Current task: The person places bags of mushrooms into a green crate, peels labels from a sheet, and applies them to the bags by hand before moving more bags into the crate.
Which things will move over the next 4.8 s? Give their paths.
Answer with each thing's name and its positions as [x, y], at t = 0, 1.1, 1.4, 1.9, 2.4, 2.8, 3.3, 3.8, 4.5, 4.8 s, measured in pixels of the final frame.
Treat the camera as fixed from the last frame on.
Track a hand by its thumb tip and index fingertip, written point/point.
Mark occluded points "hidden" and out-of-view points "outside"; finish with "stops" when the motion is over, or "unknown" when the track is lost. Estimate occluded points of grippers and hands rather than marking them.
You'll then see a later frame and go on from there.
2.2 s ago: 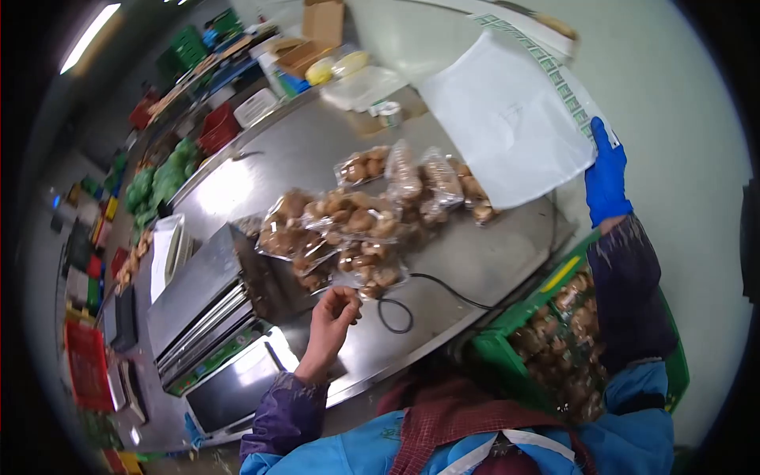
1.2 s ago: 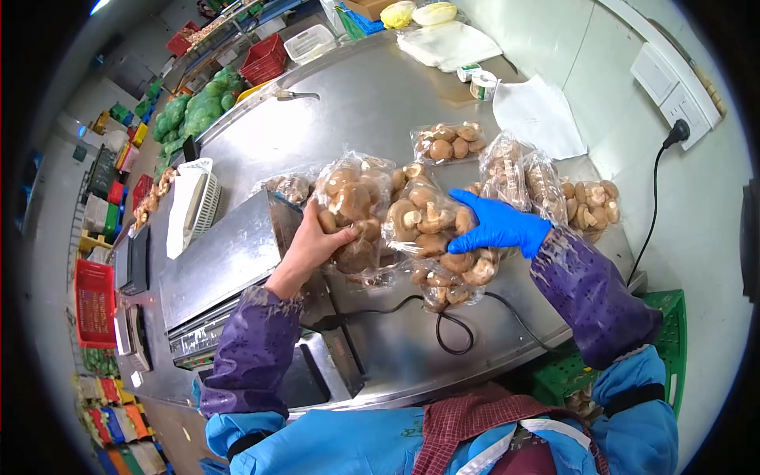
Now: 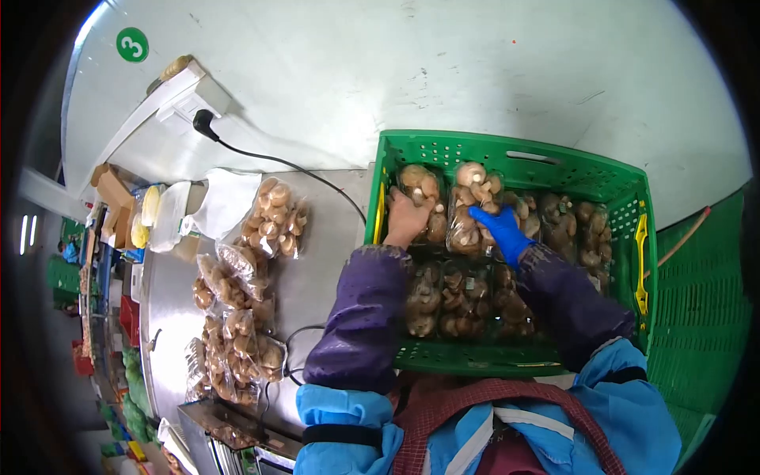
bagged tray of mushrooms: hidden [194, 362] [193, 359] [192, 354] [169, 315] [238, 321] [341, 289] [538, 219] [508, 217] [519, 222]
bagged tray of mushrooms: hidden [202, 382] [210, 378] [224, 388] [265, 432] [265, 432] [292, 422] [269, 401] [275, 329] [467, 254]
left hand: [431, 201]/[392, 183] [186, 365]/[172, 375] [198, 354]/[178, 356] [184, 359]/[182, 360] [161, 331]/[168, 320] [269, 377]/[229, 355] [298, 439]/[274, 409] [269, 411]/[262, 401] [248, 333]/[254, 317] [432, 252]/[442, 243]
right hand: [474, 208]/[481, 205] [232, 346]/[218, 328] [226, 379]/[199, 349] [220, 391]/[219, 361] [249, 390]/[246, 368] [231, 338]/[235, 332] [311, 267]/[299, 276] [561, 197]/[545, 200] [536, 208]/[537, 204] [548, 209]/[540, 207]

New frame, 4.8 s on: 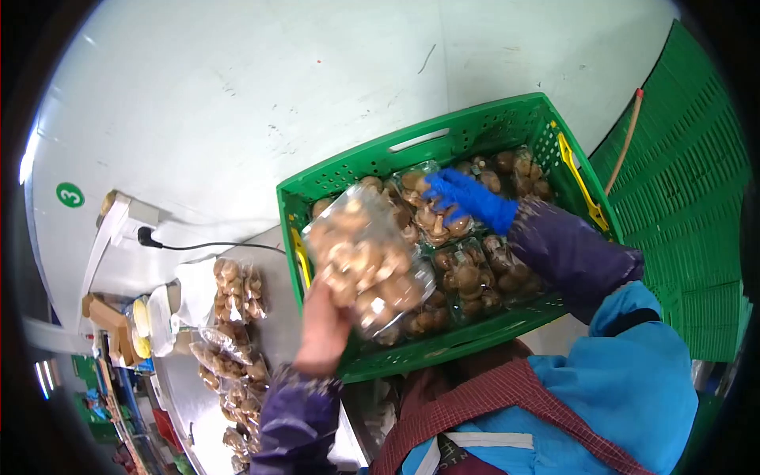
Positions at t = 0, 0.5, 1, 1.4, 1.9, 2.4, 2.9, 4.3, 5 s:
bagged tray of mushrooms: [366, 261] [483, 178] [479, 184] stops
bagged tray of mushrooms: [249, 404] [249, 404] [249, 404] [249, 404] [255, 403] [252, 371] [530, 154] hidden hidden
bagged tray of mushrooms: [276, 411] [276, 411] [276, 411] [276, 411] [280, 411] [271, 400] hidden [372, 295] hidden
bagged tray of mushrooms: [267, 445] [267, 445] [267, 445] [267, 445] [267, 444] [267, 428] [267, 408] stops
left hand: [332, 273]/[342, 261] [446, 228]/[422, 189] [293, 312]/[253, 290] [255, 417]/[255, 422] [261, 445]/[262, 447] [253, 433]/[251, 427] [249, 443]/[247, 434] [231, 400]/[221, 419] [221, 430]/[223, 426]
right hand: [437, 183]/[434, 184] [499, 166]/[494, 168] [467, 145]/[457, 133] [250, 363]/[251, 356] [259, 407]/[258, 390] [249, 386]/[247, 357] [530, 159]/[548, 131] [367, 301]/[383, 295] [205, 374]/[195, 348]

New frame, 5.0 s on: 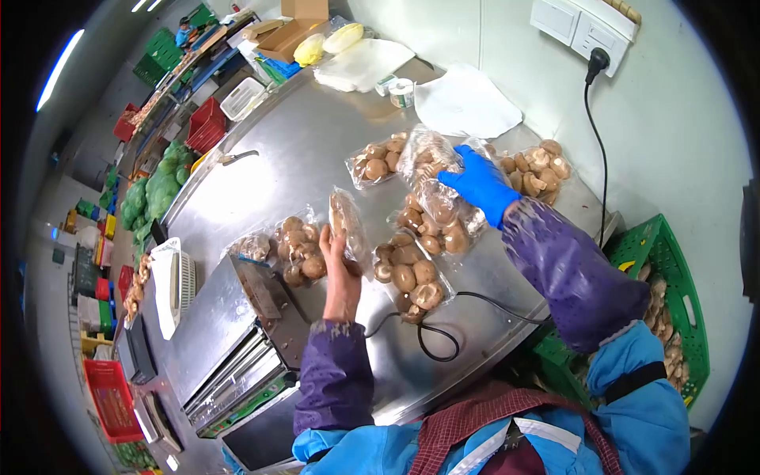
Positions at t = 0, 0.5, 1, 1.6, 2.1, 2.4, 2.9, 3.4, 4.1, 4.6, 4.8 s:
bagged tray of mushrooms: [410, 275] [410, 275] [410, 275] [410, 275] [410, 275] [408, 273] [413, 278] [422, 289] [564, 295] [636, 360] [656, 387]
bagged tray of mushrooms: [347, 226] [503, 303] [640, 370] [604, 378] stops
bagged tray of mushrooms: [430, 170] [549, 263] [646, 392] [618, 397] stops
bagged tray of mushrooms: [481, 185] [481, 185] [481, 185] [481, 185] [481, 185] [481, 185] [458, 179] [447, 242] [673, 312] [629, 420] [630, 421]
left hand: [340, 234]/[331, 223] [467, 258]/[495, 236] [636, 395]/[657, 351] [588, 406]/[616, 385] [501, 279]/[490, 246] [394, 265]/[353, 263] [403, 273]/[403, 266] [409, 279]/[414, 271] [548, 275]/[554, 264] [640, 337]/[626, 331] [662, 361]/[650, 358]
right hand: [436, 183]/[455, 150] [562, 314]/[608, 230] [654, 405]/[657, 381] [608, 412]/[630, 397] [629, 409]/[633, 391] [609, 283]/[608, 258] [466, 206]/[472, 176] [445, 249]/[466, 195] [697, 321]/[676, 296] [633, 426]/[634, 422] [625, 435]/[631, 426]

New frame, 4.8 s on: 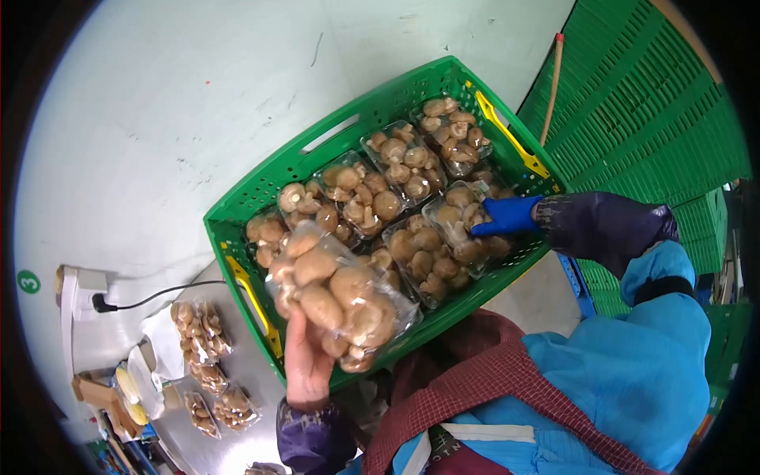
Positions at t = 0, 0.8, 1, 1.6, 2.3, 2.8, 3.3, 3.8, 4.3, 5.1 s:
white label sheet: [163, 342] [163, 342] [163, 342] [163, 342] [163, 342] [153, 377] [269, 351] [314, 288] [330, 262] [405, 332]
bagged tray of mushrooms: [338, 297] [505, 178] [496, 182] [497, 183] hidden hidden [498, 186] stops
left hand: [291, 304]/[316, 285] [358, 288]/[351, 257] [353, 299]/[343, 265] [348, 310]/[339, 286] [184, 373]/[177, 371] [173, 403]/[167, 405] [247, 405]/[270, 379] [205, 362]/[205, 341] [247, 341]/[207, 316] [274, 355]/[267, 359]
right hand: [483, 240]/[486, 211] [501, 178]/[499, 131] [498, 175]/[500, 141] [504, 191]/[501, 154] [475, 172]/[458, 143] [265, 359]/[260, 340] [286, 351]/[274, 331] [367, 245]/[324, 239] [441, 239]/[422, 179] [530, 262]/[534, 225]

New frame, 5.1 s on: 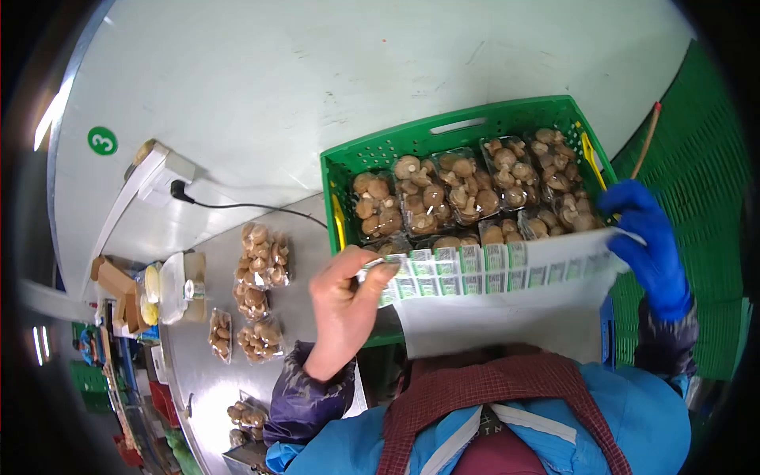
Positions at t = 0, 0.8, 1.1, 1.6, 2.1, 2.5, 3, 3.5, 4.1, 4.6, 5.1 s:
white label sheet: [499, 291] [509, 293] [513, 290] [542, 291] [546, 289] [547, 292] [561, 285] [567, 286] [583, 285] [588, 285] [591, 290]
small green QR label: hidden hidden hidden hidden hidden hidden [554, 231] [547, 191] hidden hidden hidden
left hand: [395, 268]/[382, 271] [449, 257]/[448, 244] [452, 273]/[468, 261] [362, 175]/[359, 173] [381, 172]/[374, 154] [409, 166]/[415, 147] [549, 223]/[550, 224] [535, 181]/[546, 179] [487, 148]/[489, 135] [513, 146]/[522, 127] [606, 249]/[605, 240]
right hand: [611, 248]/[618, 226] [549, 262]/[546, 243] [553, 259]/[549, 246] [589, 258]/[589, 246] [591, 261]/[590, 252] [592, 266]/[591, 256] [592, 261]/[591, 249] [603, 264]/[601, 255] [614, 268]/[613, 261] [620, 271]/[619, 262] [615, 267]/[614, 256]

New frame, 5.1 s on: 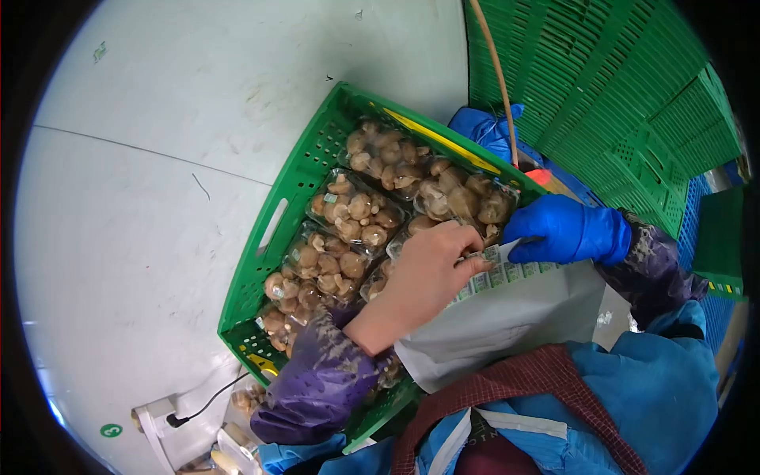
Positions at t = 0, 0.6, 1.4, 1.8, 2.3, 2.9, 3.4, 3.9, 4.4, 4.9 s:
white label sheet: [499, 311] [516, 292] [539, 282] [539, 296] [540, 306] [510, 332] [525, 341] [524, 320] [515, 301] [503, 283]
small green QR label: [488, 254] [427, 197] [357, 138] [357, 138] [357, 138] [357, 138] [357, 138] hidden hidden hidden
small green QR label: hidden hidden hidden hidden [529, 253] [362, 300] hidden hidden hidden hidden
left hand: [481, 267]/[475, 252] [416, 181]/[419, 173] [342, 143]/[339, 127] [441, 180]/[439, 165] [519, 256]/[518, 243] [357, 296]/[352, 295] [418, 239]/[408, 237] [395, 265]/[390, 256] [413, 330]/[403, 310] [410, 319]/[404, 306]
right hand: [516, 261]/[507, 244] [545, 244]/[539, 233] [572, 250]/[567, 238] [572, 261]/[565, 249] [547, 264]/[538, 249] [534, 289]/[530, 275] [551, 306]/[548, 294] [546, 285]/[540, 271] [553, 226]/[541, 198] [591, 224]/[582, 174]

